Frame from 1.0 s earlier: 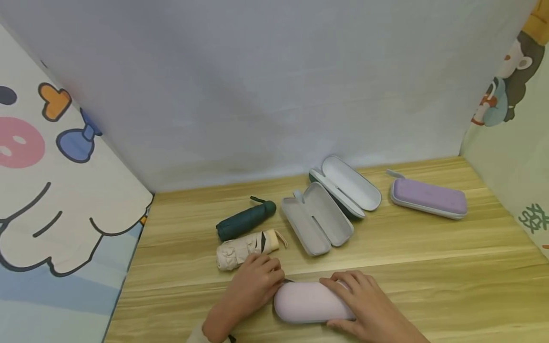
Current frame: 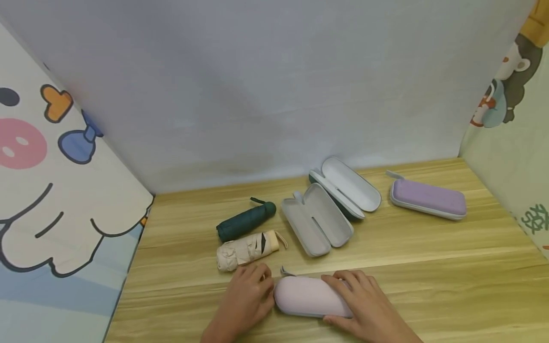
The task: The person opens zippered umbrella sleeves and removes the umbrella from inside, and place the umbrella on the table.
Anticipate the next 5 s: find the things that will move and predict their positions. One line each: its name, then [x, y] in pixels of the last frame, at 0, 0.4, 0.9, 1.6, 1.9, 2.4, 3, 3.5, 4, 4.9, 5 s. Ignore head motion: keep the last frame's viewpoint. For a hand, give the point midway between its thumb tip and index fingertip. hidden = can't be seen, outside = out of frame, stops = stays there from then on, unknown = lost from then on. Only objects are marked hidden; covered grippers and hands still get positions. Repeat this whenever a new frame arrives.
left hand: [268, 286] [270, 284] [271, 298] [285, 309] [295, 311] [316, 317] [327, 316] [334, 315] [330, 312] [318, 287] [318, 287]
right hand: [317, 289] [316, 288] [315, 286] [314, 286] [314, 287] [328, 291] [334, 289] [333, 290] [340, 290] [336, 304] [335, 304]

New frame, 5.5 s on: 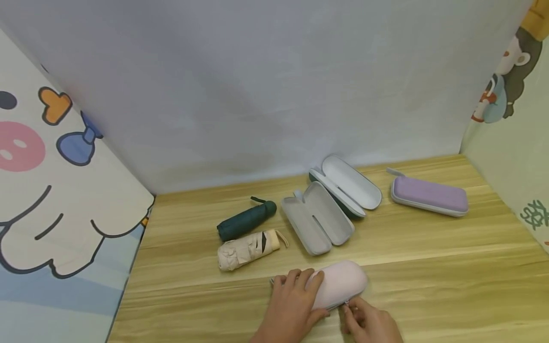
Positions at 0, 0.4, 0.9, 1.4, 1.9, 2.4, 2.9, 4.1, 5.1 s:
pink zippered umbrella case: [323, 289] [323, 291] [320, 293] [322, 297] [321, 298] [321, 301] [325, 309] stops
left hand: [320, 286] [318, 289] [315, 293] [315, 297] [315, 297] [313, 300] [314, 309] [316, 309] [316, 305]
right hand: [335, 303] [341, 300] [356, 294] [361, 288] [358, 278] [353, 275] [341, 278] [313, 277] [310, 277]

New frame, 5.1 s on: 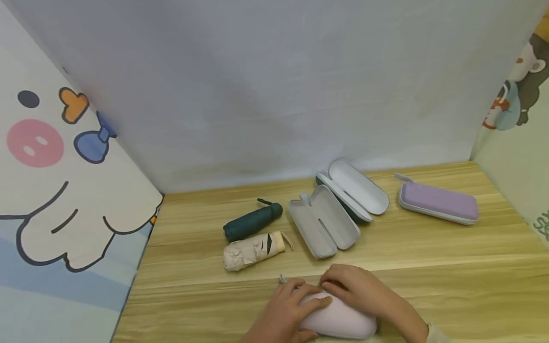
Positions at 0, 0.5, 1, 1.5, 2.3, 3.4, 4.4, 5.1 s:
pink zippered umbrella case: [329, 313] [327, 311] [327, 308] [326, 302] [325, 298] [325, 300] [324, 303] [323, 305]
left hand: [320, 308] [318, 304] [316, 292] [322, 314] [322, 303] [321, 310] [324, 315] [327, 309]
right hand: [315, 280] [328, 293] [335, 288] [337, 273] [342, 261] stops

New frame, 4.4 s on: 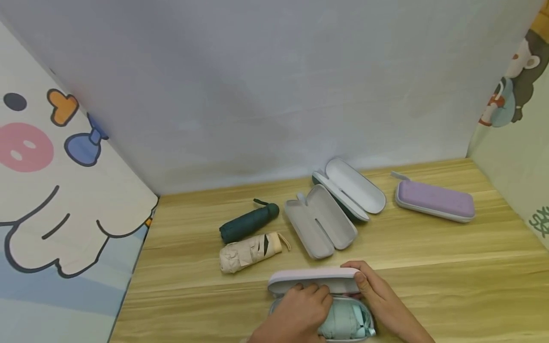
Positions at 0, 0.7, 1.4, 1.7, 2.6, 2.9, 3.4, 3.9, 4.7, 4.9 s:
pink zippered umbrella case: [321, 304] [320, 306] [320, 305] [320, 304] [324, 305] [324, 306] [324, 307] [329, 307] [362, 289] [377, 277]
light blue folded umbrella: [324, 318] [326, 322] [281, 267] [271, 249] [239, 181] [239, 182] [239, 187] [239, 195] stops
left hand: [322, 316] [324, 310] [281, 263] [268, 245] [237, 181] [241, 179] [242, 184] [242, 191] stops
right hand: [340, 263] [339, 264] [341, 268] [342, 266] [346, 269] [346, 270] [345, 270] [351, 267] [386, 252] [404, 243]

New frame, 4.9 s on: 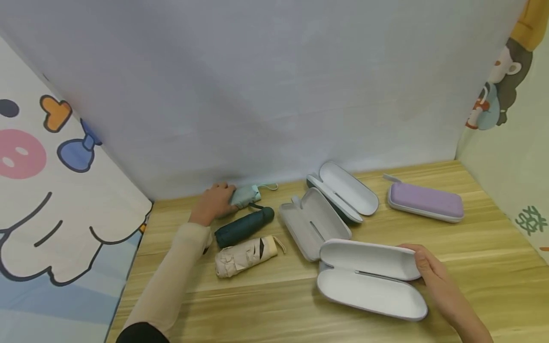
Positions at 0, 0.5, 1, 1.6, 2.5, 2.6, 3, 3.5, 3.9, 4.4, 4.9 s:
pink zippered umbrella case: [371, 278] [399, 264] [402, 261] stops
purple zippered umbrella case: [425, 202] [425, 202] [425, 202] [425, 202] [425, 202] [425, 202] [425, 201] [425, 201] [424, 200] [422, 204] [403, 227]
left hand: [236, 197] [232, 199] [226, 201] [232, 205] [242, 226] [243, 230] [248, 239] [257, 253] [272, 263] [279, 261] [288, 264]
right hand: [396, 244] [424, 237] [422, 236] [423, 223] [415, 198] [415, 198] [415, 198] [410, 200] [412, 199] [408, 205] [389, 225]

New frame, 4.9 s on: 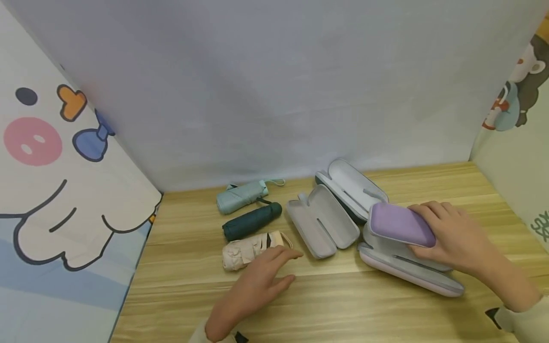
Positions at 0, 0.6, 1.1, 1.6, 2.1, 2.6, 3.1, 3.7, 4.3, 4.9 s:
purple zippered umbrella case: [413, 228] [385, 259] [371, 276] [356, 291] [347, 301] [342, 307] [341, 309] [340, 308] [342, 301] [340, 298]
left hand: [294, 260] [308, 262] [315, 259] [311, 261] [305, 272] [301, 280] [298, 281] [297, 280] [290, 281] [287, 288]
right hand: [399, 225] [370, 254] [358, 269] [345, 282] [337, 292] [329, 298] [326, 300] [327, 299] [328, 293] [327, 292]

